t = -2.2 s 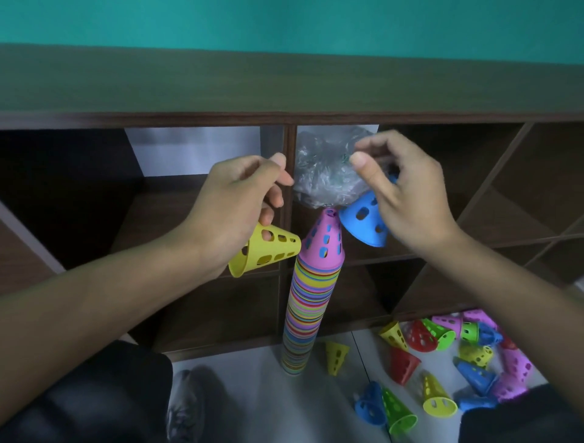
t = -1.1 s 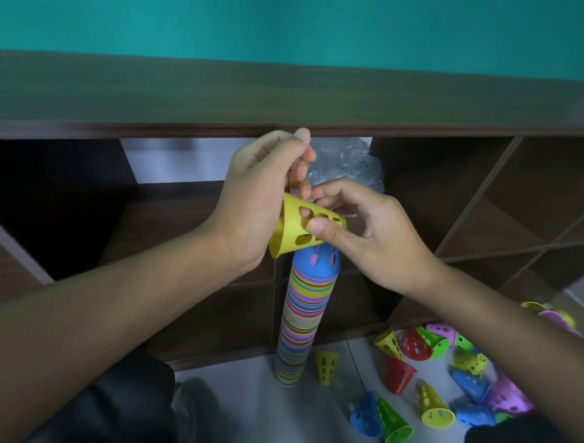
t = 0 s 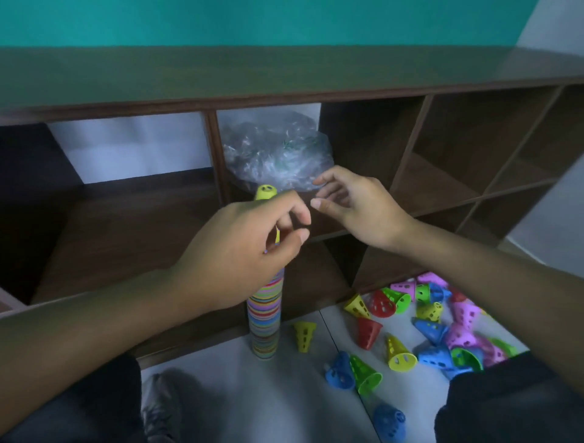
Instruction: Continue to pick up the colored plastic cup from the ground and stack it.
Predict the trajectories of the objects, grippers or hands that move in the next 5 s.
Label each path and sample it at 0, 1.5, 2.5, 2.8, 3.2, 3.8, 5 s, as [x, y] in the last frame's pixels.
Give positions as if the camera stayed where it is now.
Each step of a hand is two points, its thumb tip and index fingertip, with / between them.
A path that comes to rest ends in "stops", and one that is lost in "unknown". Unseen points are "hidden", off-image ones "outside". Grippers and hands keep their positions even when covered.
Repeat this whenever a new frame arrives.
blue perforated cup: [339, 371] [339, 371] hidden hidden hidden [318, 407] outside
green perforated cup: [365, 375] [365, 375] [383, 375] [383, 376] [368, 384] [339, 411] outside
blue perforated cup: [456, 372] [456, 372] [437, 349] [437, 350] [451, 348] [423, 404] outside
nested blue and green cups: [466, 359] [466, 359] hidden hidden [476, 344] [436, 376] outside
left hand: [306, 233]/[308, 223] [411, 433]/[383, 375] [405, 403]/[391, 367] [405, 406]/[397, 371] [365, 400]/[377, 383] [358, 415]/[337, 392] outside
right hand: [313, 204]/[316, 187] [455, 394]/[469, 348] [426, 371]/[434, 339] [431, 372]/[437, 342] [438, 363]/[450, 344] [420, 439]/[412, 397] outside

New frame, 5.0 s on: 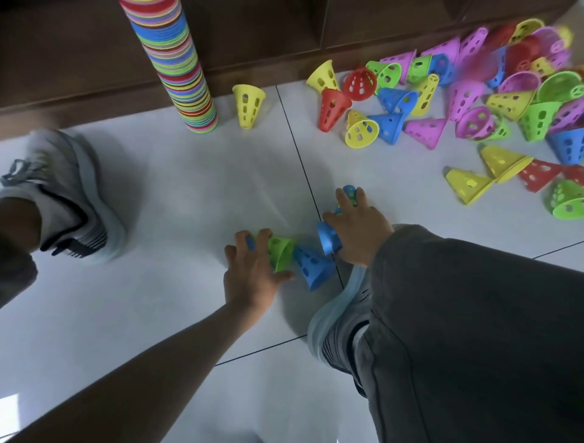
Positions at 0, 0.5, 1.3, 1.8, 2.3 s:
blue perforated cup: [250, 243] [254, 247] [273, 217] [272, 217] hidden
green perforated cup: [279, 252] [295, 252] [312, 232] [311, 224] [280, 113]
blue perforated cup: [313, 267] [313, 267] [313, 267] [327, 230] [307, 128]
blue perforated cup: [328, 237] [321, 228] [370, 226] [354, 222] hidden
nested blue and green cups: [349, 195] [347, 194] [401, 194] [381, 160] [352, 108]
left hand: [296, 275]/[270, 235] [315, 280]/[290, 237] [322, 258]/[302, 216] [326, 244]/[304, 215] [300, 137]/[277, 91]
right hand: [341, 241]/[327, 214] [325, 246]/[323, 209] [374, 241]/[373, 209] [350, 237]/[358, 214] [346, 139]/[351, 95]

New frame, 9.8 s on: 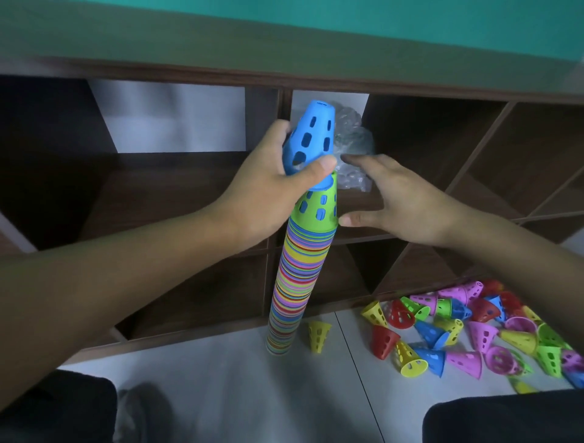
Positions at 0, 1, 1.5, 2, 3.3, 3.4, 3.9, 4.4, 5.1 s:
blue perforated cup: [310, 144] [317, 183] [319, 198] [319, 198] hidden hidden hidden hidden hidden
yellow perforated cup: [318, 335] [318, 335] [318, 335] [318, 335] [426, 399] [436, 401] [474, 404] [485, 410] hidden
yellow perforated cup: [524, 387] [524, 387] [524, 387] [524, 387] [524, 387] [538, 431] [546, 420] [561, 415] [508, 407]
left hand: [329, 159]/[310, 149] [403, 231]/[395, 200] [423, 331]/[423, 306] [369, 337]/[363, 314] [433, 416]/[419, 378] [444, 415]/[427, 381] [468, 410]/[464, 394] [478, 416]/[474, 400] [439, 378]/[435, 369]
right hand: [341, 221]/[344, 153] [447, 279]/[441, 226] [548, 366]/[534, 312] [546, 392]/[541, 353] [516, 419]/[513, 396] [518, 424]/[519, 401] [514, 426]/[520, 413] [521, 413]/[534, 402] [475, 417]/[480, 398]

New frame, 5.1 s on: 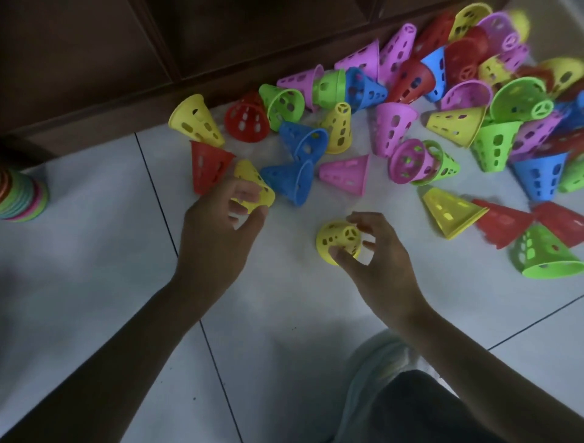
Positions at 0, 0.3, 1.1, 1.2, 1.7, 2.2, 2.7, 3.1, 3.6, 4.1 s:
yellow perforated cup: [254, 185] [254, 185] [272, 240] [273, 231] [329, 211] [341, 243] [323, 249] hidden hidden hidden
pink perforated cup: [345, 174] [345, 174] [345, 174] [351, 151] [365, 161] [392, 156] [352, 231] [334, 250] stops
blue perforated cup: [289, 180] [289, 180] [289, 180] [289, 180] [289, 180] [289, 180] [289, 180] [289, 180] [292, 181] [296, 189]
left hand: [264, 207]/[258, 194] [242, 160]/[235, 157] [283, 238]/[258, 223] [286, 233]/[266, 224] [344, 216]/[328, 194] [350, 255]/[347, 225] [314, 254]/[314, 236] [304, 217]/[304, 205] [306, 168]/[286, 164] [306, 190]/[278, 171]
right hand: [331, 252]/[346, 224] [350, 216]/[360, 198] [370, 183]/[356, 139] [383, 173]/[362, 134] [369, 179]/[375, 139] [372, 181]/[391, 150] [334, 257]/[357, 212] [329, 275]/[335, 230] [388, 190]/[388, 180] [417, 197]/[431, 150]

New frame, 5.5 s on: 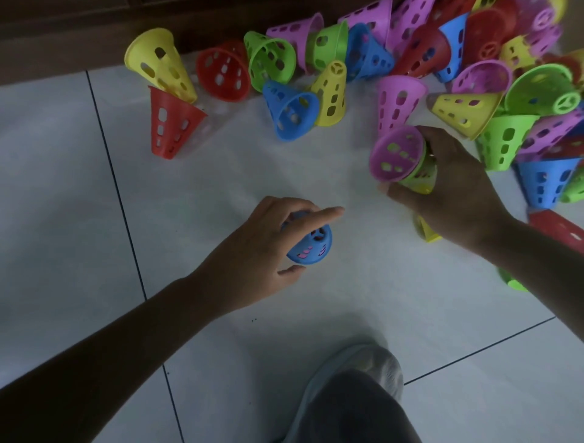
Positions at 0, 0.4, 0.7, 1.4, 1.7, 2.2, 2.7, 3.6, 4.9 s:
nested green and pink cups: [404, 157] [334, 150] [304, 176] [310, 165] [324, 220] [296, 230] [291, 227] hidden hidden
pink perforated cup: [399, 100] [399, 100] [399, 100] [399, 100] [399, 100] [399, 131] [315, 154] [280, 226] [269, 229]
red perforated cup: [172, 121] [172, 121] [172, 121] [172, 121] [172, 121] [172, 121] [172, 121] [172, 121] [240, 193]
left hand: [303, 265]/[334, 204] [284, 148]/[302, 180] [274, 119]/[313, 157] [316, 199]/[304, 136] [325, 269]/[321, 176] [299, 255]/[297, 206] [273, 242]/[260, 183] [214, 159]/[147, 109] [271, 190]/[248, 149]
right hand: [381, 188]/[405, 138] [321, 200]/[342, 114] [311, 237]/[314, 127] [393, 166]/[404, 116] [411, 156]/[406, 98] [408, 153]/[406, 124] [334, 164]/[357, 134] [300, 240]/[314, 202] [317, 118]/[314, 90]

